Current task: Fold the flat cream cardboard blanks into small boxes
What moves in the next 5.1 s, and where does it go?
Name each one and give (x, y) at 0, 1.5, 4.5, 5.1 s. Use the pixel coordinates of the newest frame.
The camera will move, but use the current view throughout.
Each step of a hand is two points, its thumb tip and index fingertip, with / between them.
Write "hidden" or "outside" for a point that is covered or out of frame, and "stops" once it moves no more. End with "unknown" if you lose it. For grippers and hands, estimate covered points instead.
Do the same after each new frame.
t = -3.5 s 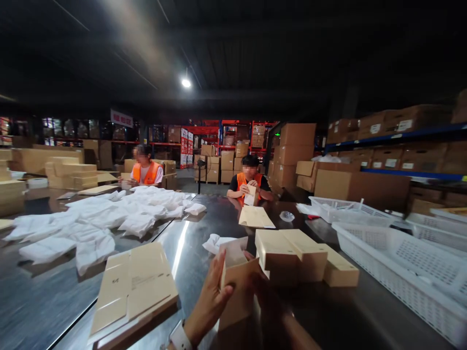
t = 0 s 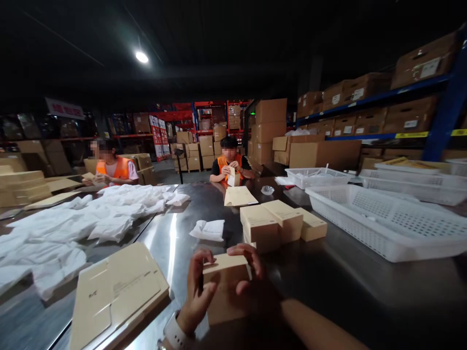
cream cardboard box: (227, 290) (229, 282) (307, 214) (307, 214)
cream cardboard box blank: (117, 292) (117, 292) (131, 276) (217, 271)
right hand: (243, 295)/(236, 249) (234, 284)/(222, 262) (228, 269)/(217, 251) (235, 253)/(233, 255)

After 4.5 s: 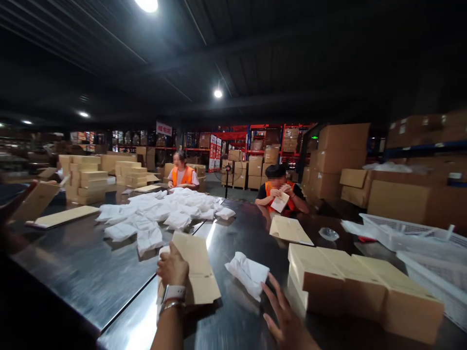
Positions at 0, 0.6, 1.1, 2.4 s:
cream cardboard box blank: (193, 267) (262, 303) (293, 332) (280, 318)
left hand: (185, 256)/(174, 243) (247, 297)/(258, 282) outside/(284, 315) (262, 303)/(257, 284)
right hand: (269, 309)/(259, 282) (281, 294)/(277, 295) (293, 290)/(293, 288) (298, 292)/(283, 311)

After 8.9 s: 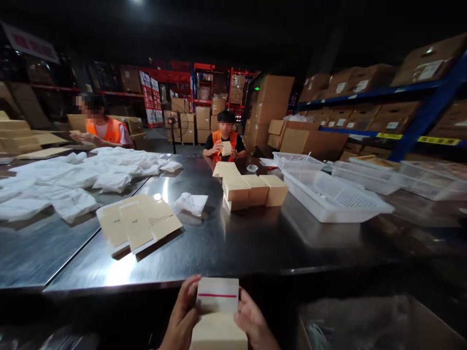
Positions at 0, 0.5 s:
cream cardboard box blank: (218, 323) (215, 344)
left hand: (203, 299)/(201, 277) outside/(191, 347)
right hand: (238, 314)/(226, 285) outside/(229, 299)

